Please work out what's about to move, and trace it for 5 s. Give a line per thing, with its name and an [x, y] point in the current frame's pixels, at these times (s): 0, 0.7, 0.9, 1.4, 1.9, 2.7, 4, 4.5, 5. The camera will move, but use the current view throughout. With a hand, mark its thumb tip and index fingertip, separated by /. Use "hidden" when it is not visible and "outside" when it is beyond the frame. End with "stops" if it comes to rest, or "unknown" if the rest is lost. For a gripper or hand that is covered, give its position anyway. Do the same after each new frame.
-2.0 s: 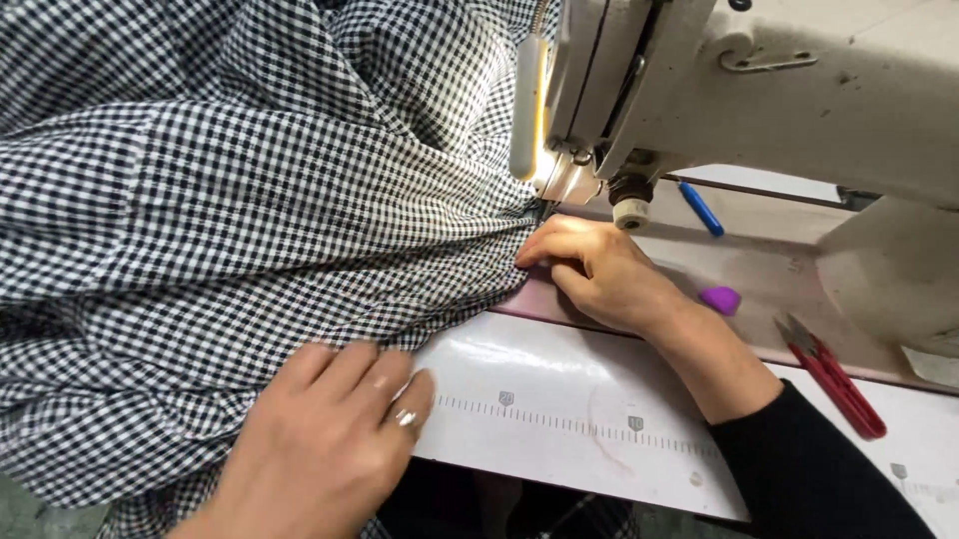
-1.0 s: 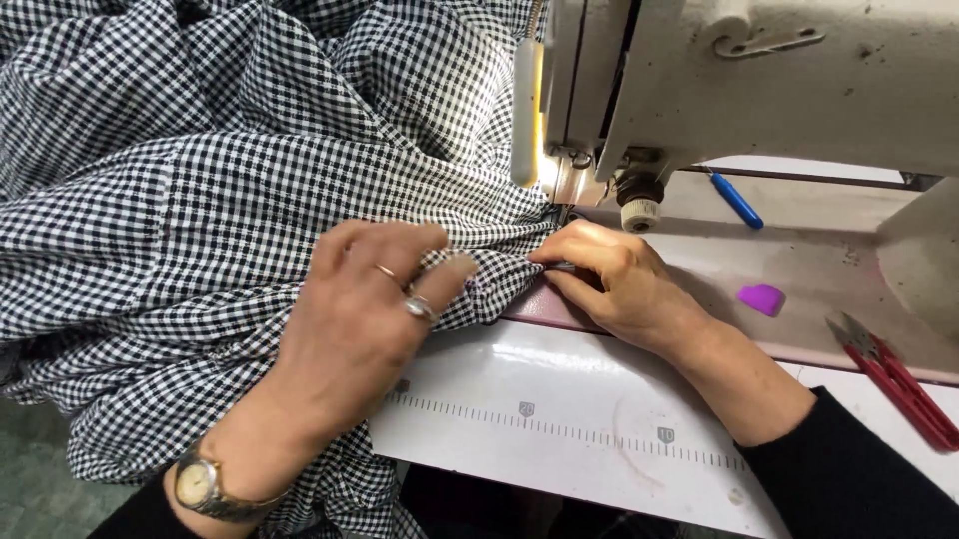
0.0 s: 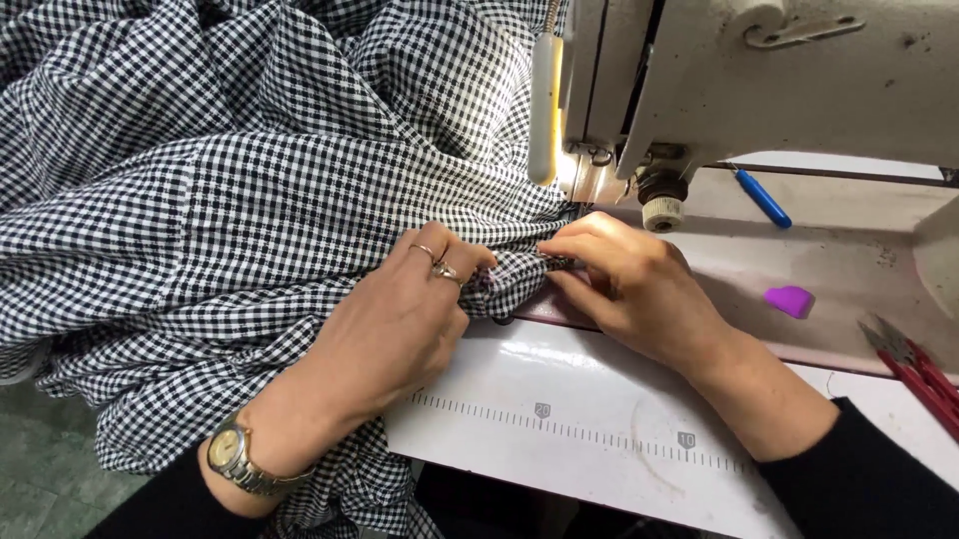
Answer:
left hand: [446, 303]/[485, 258] [473, 305]/[476, 272] [473, 305]/[482, 272] [465, 310]/[480, 276] [470, 307]/[470, 280] [473, 307]/[478, 282] [505, 305]/[495, 280] [502, 297]/[494, 291] [499, 280]/[498, 285]
right hand: [552, 278]/[540, 251] [505, 313]/[497, 317] [505, 307]/[501, 312] [531, 290]/[513, 269] [514, 291]/[515, 288] [499, 299]/[502, 294] [504, 295]/[515, 293] [566, 278]/[559, 261] [554, 274]/[536, 257]

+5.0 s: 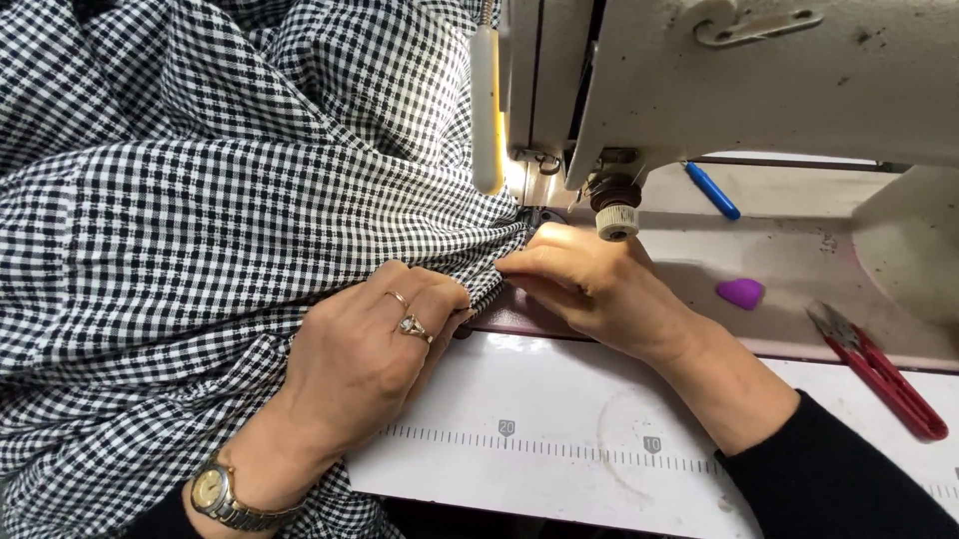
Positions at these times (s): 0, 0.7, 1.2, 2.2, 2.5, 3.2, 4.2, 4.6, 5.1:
black and white checkered garment: [225, 228] [224, 224] [224, 222] [228, 218] [230, 220] [233, 199] [246, 187] [240, 193] [227, 208]
left hand: [459, 296]/[458, 302] [456, 295]/[454, 301] [453, 293]/[448, 295] [464, 312]/[457, 314] [464, 314]/[455, 314] [484, 336]/[479, 355] [482, 301]/[504, 279] [482, 298]/[490, 289] [466, 323]/[461, 360]
right hand: [518, 283]/[498, 267] [493, 279]/[489, 280] [512, 291]/[515, 283] [510, 276]/[498, 265] [499, 281]/[496, 275] [517, 294]/[506, 289] [522, 288]/[507, 288] [521, 283]/[509, 275] [535, 272]/[505, 267]

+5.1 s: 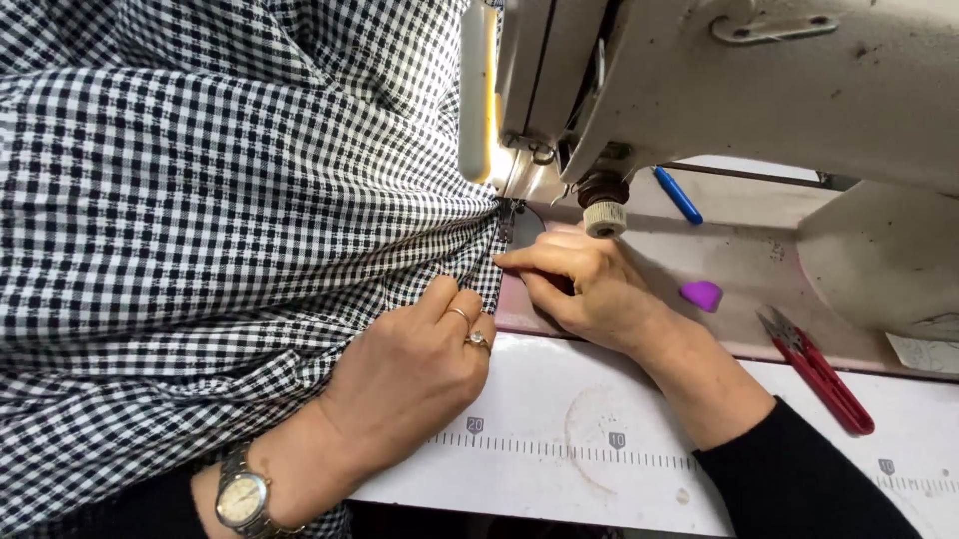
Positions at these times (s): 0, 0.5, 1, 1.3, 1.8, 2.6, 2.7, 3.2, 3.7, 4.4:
black and white checkered garment: [202, 192] [205, 196] [211, 193] [210, 194] [211, 200] [219, 193] [220, 196] [217, 194] [214, 200] [209, 210]
left hand: [465, 320]/[458, 359] [450, 304]/[450, 340] [445, 301]/[451, 330] [450, 304]/[449, 328] [482, 331]/[466, 377] [464, 356]/[468, 342] [466, 351]/[464, 347] [465, 351]/[453, 366] [471, 349]/[470, 353] [426, 344]/[494, 308]
right hand: [529, 270]/[499, 266] [504, 287]/[490, 276] [499, 292]/[482, 278] [488, 294]/[493, 290] [521, 292]/[500, 270] [514, 290]/[495, 287] [516, 285]/[492, 279] [514, 277]/[488, 267] [510, 309]/[483, 309] [514, 324]/[488, 322]

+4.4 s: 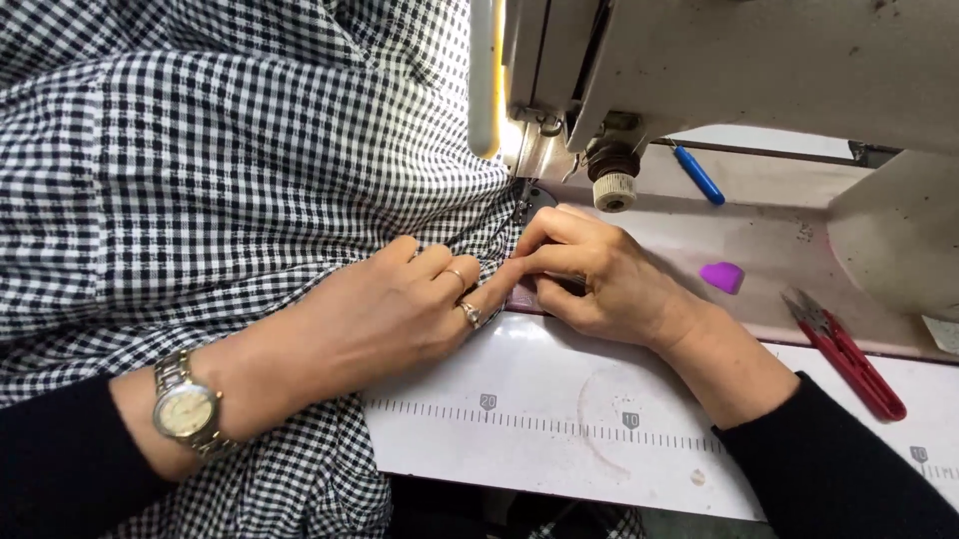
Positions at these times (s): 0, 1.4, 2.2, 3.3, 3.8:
left hand: [452, 298]/[514, 263] [482, 305]/[505, 286] [487, 297]/[500, 294] [472, 295]/[483, 307] [475, 299]/[485, 309]

